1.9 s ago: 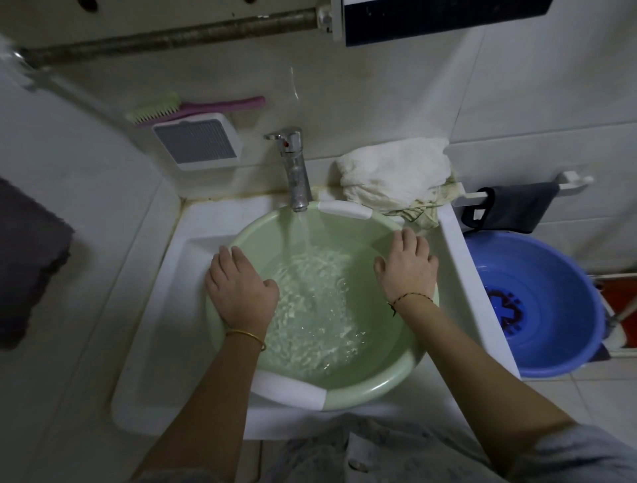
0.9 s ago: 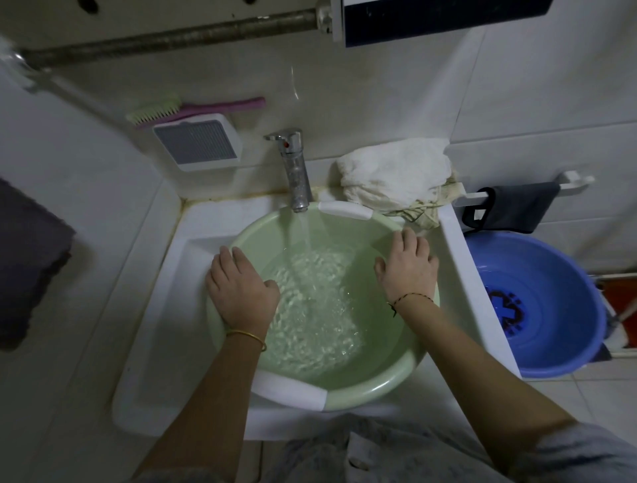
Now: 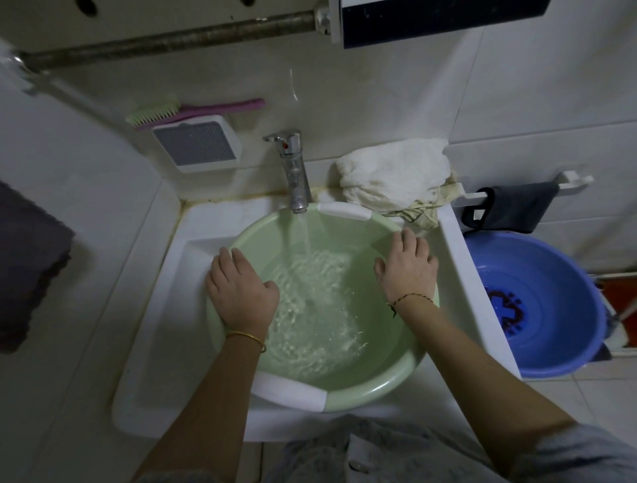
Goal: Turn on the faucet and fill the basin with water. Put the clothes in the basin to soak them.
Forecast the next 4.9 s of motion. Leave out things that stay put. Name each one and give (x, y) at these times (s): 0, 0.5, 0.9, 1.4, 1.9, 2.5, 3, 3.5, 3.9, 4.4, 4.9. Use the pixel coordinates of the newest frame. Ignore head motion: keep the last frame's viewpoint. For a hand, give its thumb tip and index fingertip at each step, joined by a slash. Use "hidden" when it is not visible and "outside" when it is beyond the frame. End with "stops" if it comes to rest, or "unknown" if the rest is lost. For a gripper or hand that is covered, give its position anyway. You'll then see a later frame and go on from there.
white garment: (393, 170) (393, 170) (393, 170) (393, 170) (393, 170) (393, 170) (385, 180) (355, 272) (325, 316) (311, 325) (300, 333)
cream garment with green pattern: (422, 210) (422, 210) (422, 210) (422, 210) (422, 210) (422, 210) (422, 210) (422, 210) (402, 182) (399, 189) (323, 268)
left hand: (265, 293)/(235, 263) (265, 292)/(236, 263) (266, 293)/(237, 264) (265, 293)/(237, 265) (269, 250)/(244, 207) (290, 198)/(289, 162) (315, 238)/(324, 216) (344, 280)/(347, 218) (305, 307)/(317, 277) (319, 314)/(330, 290) (287, 261)/(288, 259)
right hand: (379, 258)/(401, 233) (379, 259)/(401, 235) (379, 258)/(401, 233) (379, 259)/(400, 235) (383, 261)/(402, 237) (382, 209)/(403, 164) (418, 196)/(415, 181) (359, 276)/(347, 252) (394, 205)/(390, 186) (403, 195)/(397, 182) (334, 282)/(331, 253)

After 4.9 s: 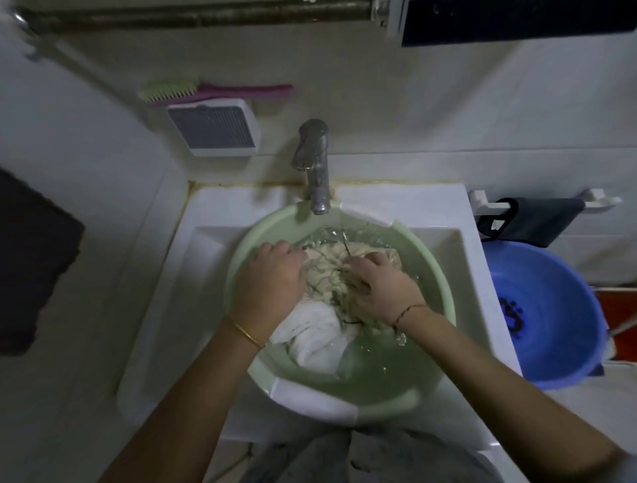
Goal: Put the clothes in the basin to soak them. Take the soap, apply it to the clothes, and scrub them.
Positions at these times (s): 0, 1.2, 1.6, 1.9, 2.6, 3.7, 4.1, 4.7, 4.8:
cream garment with green pattern: (340, 275) (341, 291) (339, 284) (356, 287) stops
red soap dish: hidden hidden outside outside outside (302, 158) (428, 210) (418, 191) (416, 190)
white soap bar: hidden hidden hidden outside outside (302, 141) (436, 203) (422, 186) (419, 186)
left hand: (305, 267)/(303, 261) (307, 291)/(312, 277) (296, 283)/(301, 266) (246, 214)/(251, 196) outside (292, 203)/(310, 183) (340, 259)/(354, 239) (319, 264)/(325, 246) (319, 267)/(325, 249)
right hand: (349, 290)/(347, 258) (359, 285)/(355, 295) (351, 304)/(334, 312) (312, 246)/(291, 244) (229, 134)/(211, 114) (342, 137)/(317, 147) (450, 208)/(443, 212) (405, 197)/(406, 197) (400, 199)/(398, 200)

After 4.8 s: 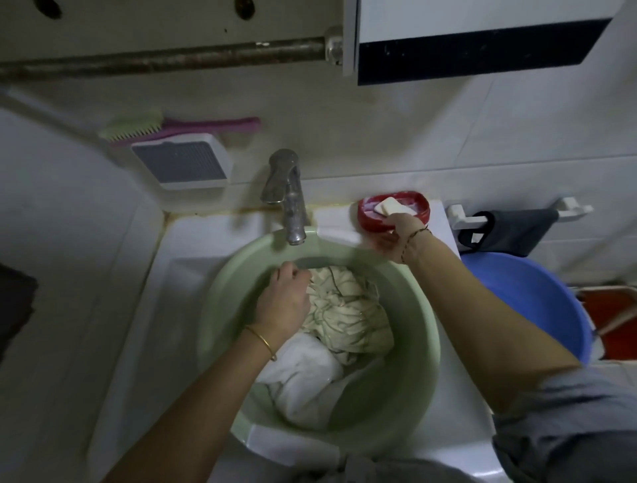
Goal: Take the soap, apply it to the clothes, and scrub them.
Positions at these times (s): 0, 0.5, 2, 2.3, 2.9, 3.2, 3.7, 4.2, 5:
cream garment with green pattern: (344, 312) (323, 303) (319, 301) (331, 308) (319, 309) (331, 309) (336, 311) (332, 311) (336, 308)
left hand: (301, 296)/(306, 277) (322, 312)/(311, 280) (295, 273)/(312, 272) (303, 283)/(318, 287) (316, 287)/(321, 270) (291, 271)/(274, 285) (311, 242)/(313, 256) (315, 249)/(318, 259) (322, 251)/(322, 262)
right hand: (378, 221)/(377, 221) (323, 318)/(325, 282) (345, 294)/(340, 291) (356, 268)/(345, 263) (308, 319)/(327, 276) (385, 286)/(375, 288) (355, 270)/(352, 277) (378, 243)/(374, 248) (386, 206)/(401, 201)

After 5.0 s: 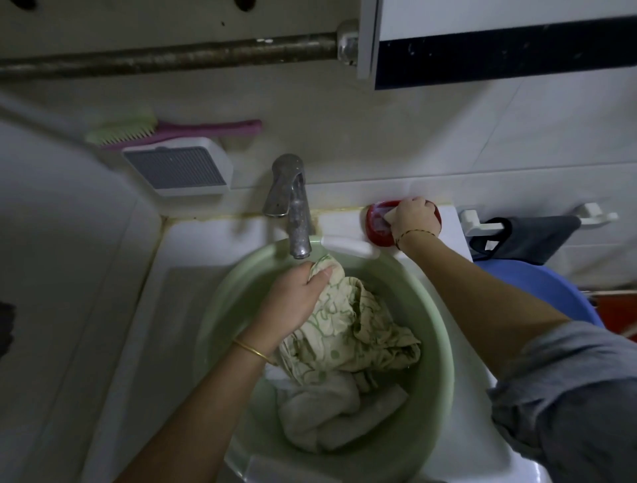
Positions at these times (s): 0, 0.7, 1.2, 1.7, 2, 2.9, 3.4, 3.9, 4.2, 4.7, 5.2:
cream garment with green pattern: (343, 327) (325, 332) (314, 338) (308, 340) (314, 340) (325, 322) (324, 326) (323, 318) (329, 317) (335, 329) (321, 325)
white soap bar: (402, 214) hidden hidden hidden (288, 333) hidden hidden hidden hidden (308, 320) hidden
left hand: (329, 265)/(329, 275) (315, 289)/(324, 296) (282, 302)/(301, 306) (327, 335)/(319, 303) (298, 331)/(295, 296) (306, 286)/(340, 279) (287, 280)/(342, 280) (290, 277)/(343, 279) (293, 280)/(347, 286) (277, 275)/(326, 273) (290, 278)/(339, 273)
right hand: (396, 212)/(412, 206) (376, 307)/(366, 291) (368, 317)/(361, 310) (333, 368)/(328, 296) (356, 336)/(346, 275) (319, 279)/(325, 300) (328, 292)/(332, 316) (317, 280)/(322, 306) (318, 293)/(325, 321) (350, 268)/(347, 281) (319, 280)/(329, 302)

